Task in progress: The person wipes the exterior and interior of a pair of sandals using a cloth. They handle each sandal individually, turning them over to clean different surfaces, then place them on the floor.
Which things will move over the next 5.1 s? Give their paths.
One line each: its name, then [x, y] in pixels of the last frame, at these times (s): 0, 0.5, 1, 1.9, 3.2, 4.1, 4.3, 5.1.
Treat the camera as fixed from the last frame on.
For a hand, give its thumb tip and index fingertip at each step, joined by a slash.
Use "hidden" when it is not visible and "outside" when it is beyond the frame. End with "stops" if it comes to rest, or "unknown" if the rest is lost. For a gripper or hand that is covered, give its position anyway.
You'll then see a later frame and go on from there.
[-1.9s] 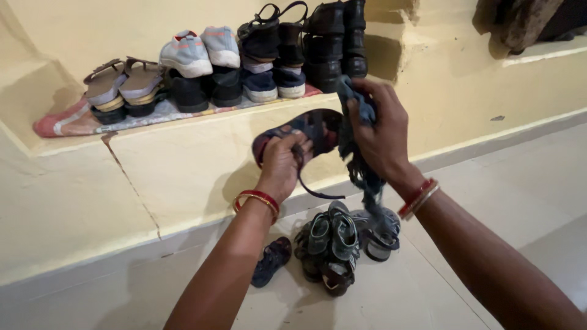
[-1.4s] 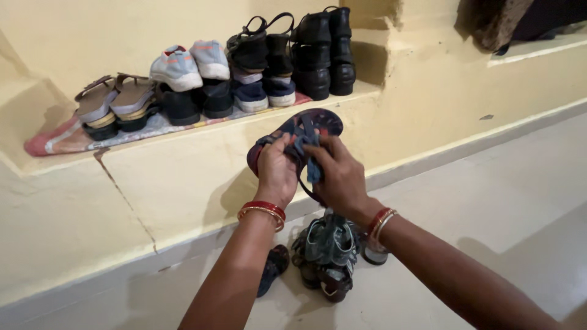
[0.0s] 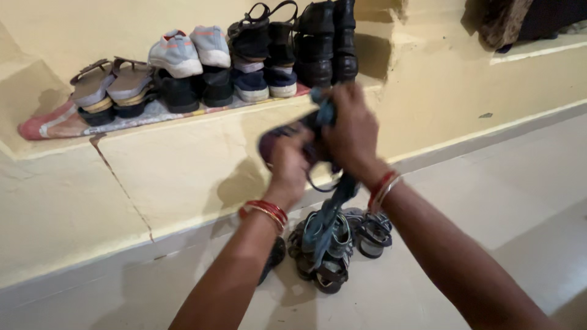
navy sandal with red trim: [298, 136] [292, 124] [309, 125] [305, 130] [303, 136] [318, 178] [314, 177] [317, 181]
blue cleaning cloth: [327, 124] [318, 158] [376, 129] [365, 129] [338, 151] [305, 144] [313, 145] [330, 147]
left hand: [305, 129]/[309, 121] [281, 124]/[287, 116] [297, 125]/[297, 123] [287, 119]/[307, 123] [264, 130]/[292, 130] [317, 173]/[322, 172] [312, 163]/[314, 167] [312, 198]/[300, 202]
right hand: [324, 125]/[321, 100] [315, 157]/[314, 142] [377, 73]/[375, 67] [356, 102]/[356, 87] [335, 163]/[334, 131] [301, 148]/[291, 129] [306, 145]/[301, 129] [313, 149]/[315, 132]

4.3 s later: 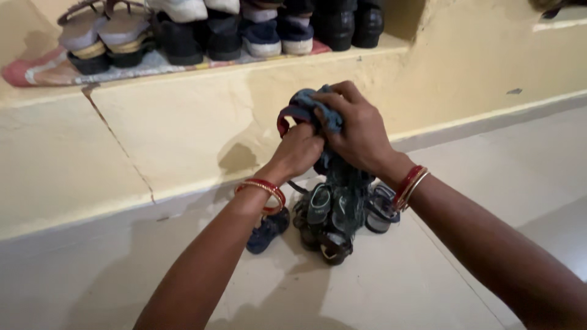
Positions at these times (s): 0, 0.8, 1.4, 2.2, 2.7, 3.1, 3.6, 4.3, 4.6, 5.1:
navy sandal with red trim: [321, 151] [324, 157] [327, 171] [312, 176] [310, 183] [313, 190] [313, 179] [330, 159] [333, 170] [339, 171]
blue cleaning cloth: [326, 116] [344, 119] [355, 126] [335, 141] [345, 139] [337, 149] [353, 141] [354, 128] [327, 148] [368, 151]
left hand: [321, 136]/[322, 141] [317, 175]/[304, 177] [323, 141]/[316, 126] [320, 142]/[320, 130] [332, 152]/[324, 144] [327, 157]/[320, 149] [328, 151]/[318, 143] [303, 115]/[300, 128] [310, 119]/[308, 129] [324, 138]/[303, 113]
right hand: [318, 115]/[314, 96] [325, 120]/[329, 101] [344, 124]/[342, 110] [338, 150]/[323, 113] [338, 151]/[340, 125] [343, 154]/[325, 122] [336, 151]/[349, 146] [333, 142]/[343, 116] [333, 151]/[320, 129] [351, 108]/[343, 108]

